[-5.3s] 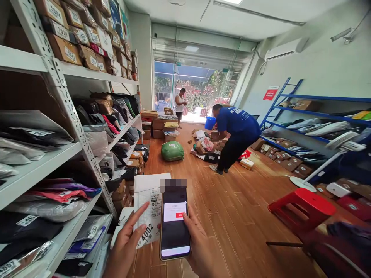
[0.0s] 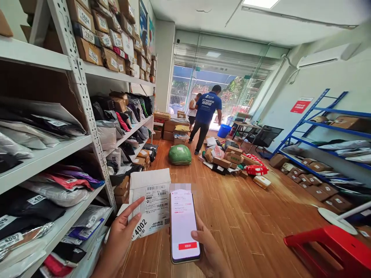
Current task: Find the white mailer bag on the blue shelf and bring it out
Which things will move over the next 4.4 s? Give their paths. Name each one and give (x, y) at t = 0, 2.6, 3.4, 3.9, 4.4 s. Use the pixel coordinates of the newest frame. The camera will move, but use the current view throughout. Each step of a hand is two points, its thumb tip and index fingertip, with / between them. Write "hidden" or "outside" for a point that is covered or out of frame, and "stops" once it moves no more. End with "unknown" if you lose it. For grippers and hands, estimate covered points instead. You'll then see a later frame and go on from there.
smartphone: (184, 225) (336, 181) (357, 166) outside outside
white mailer bag labeled 4002: (150, 203) (304, 157) (339, 159) outside outside
left hand: (142, 210)/(142, 197) (298, 154)/(295, 155) (336, 156)/(333, 158) outside outside
right hand: (189, 232)/(181, 206) (358, 185)/(329, 178) outside/(355, 164) outside outside

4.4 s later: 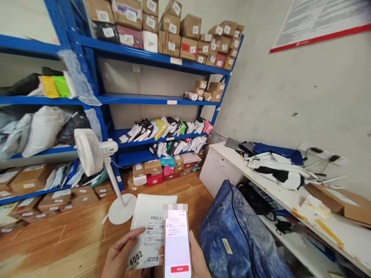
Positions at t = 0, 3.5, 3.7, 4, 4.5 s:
smartphone: (177, 247) (197, 134) (198, 133) stops
white mailer bag labeled 4002: (149, 230) (191, 132) (191, 131) stops
left hand: (138, 236)/(142, 230) (181, 126)/(182, 127) (184, 124)/(185, 125) (186, 122)/(186, 123) (181, 126)/(184, 125)
right hand: (188, 229)/(163, 239) (197, 131)/(196, 135) (198, 130)/(195, 134) (198, 130)/(195, 133) (197, 129)/(194, 131)

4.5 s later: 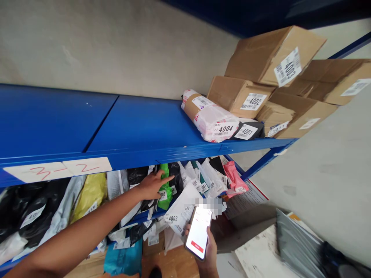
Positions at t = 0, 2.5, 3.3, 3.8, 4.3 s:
smartphone: (199, 231) (206, 243) (205, 250) (206, 248) (201, 239)
white mailer bag labeled 4002: (182, 210) (188, 226) (188, 228) (188, 228) (184, 220)
left hand: (158, 194)/(169, 185) (173, 190)/(175, 190) (185, 190)/(190, 187) (156, 197)/(158, 189) (147, 193)/(155, 192)
right hand: (204, 225)/(192, 219) (212, 232)/(200, 230) (214, 239)/(198, 238) (213, 238)/(200, 237) (209, 232)/(196, 227)

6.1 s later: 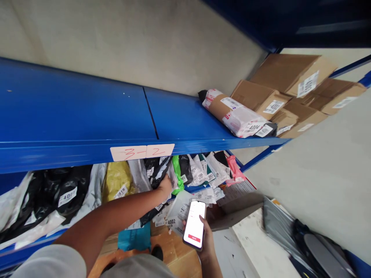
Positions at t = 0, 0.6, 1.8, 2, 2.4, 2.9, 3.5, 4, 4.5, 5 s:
smartphone: (195, 224) (183, 223) (190, 228) (200, 232) (215, 229) (203, 209) (180, 241) outside hidden hidden
white mailer bag labeled 4002: (180, 214) (171, 212) (177, 214) (184, 213) (188, 189) (165, 192) outside hidden hidden hidden
white mailer bag labeled 3004: (173, 179) (172, 179) (139, 199) (174, 193) (195, 215) (187, 212) outside hidden hidden hidden
left hand: (175, 190)/(173, 187) (170, 183)/(168, 179) (135, 194)/(124, 184) (171, 209)/(174, 209) (187, 211)/(181, 192) (187, 213)/(175, 209) outside unknown
right hand: (198, 214)/(190, 215) (187, 212)/(183, 212) (195, 219)/(188, 217) (203, 223)/(190, 224) (219, 217)/(202, 212) (203, 200)/(193, 201) (179, 220)/(167, 234) outside unknown

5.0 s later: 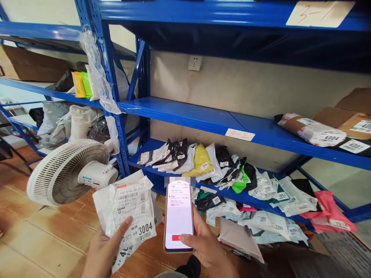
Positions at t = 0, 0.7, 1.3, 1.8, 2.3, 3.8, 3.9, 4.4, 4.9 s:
smartphone: (179, 216) (182, 217) (175, 216) (143, 226) outside hidden hidden hidden hidden
white mailer bag labeled 4002: (103, 205) (114, 194) (149, 206) (52, 272) outside hidden hidden hidden hidden
white mailer bag labeled 3004: (132, 211) (139, 209) (131, 221) outside outside hidden hidden hidden hidden
left hand: (130, 216)/(126, 210) (139, 208)/(113, 194) (129, 219)/(119, 207) unknown
right hand: (179, 237)/(179, 197) (184, 239)/(181, 198) (184, 199)/(176, 199) (153, 196)/(141, 204) (0, 252)/outside unknown

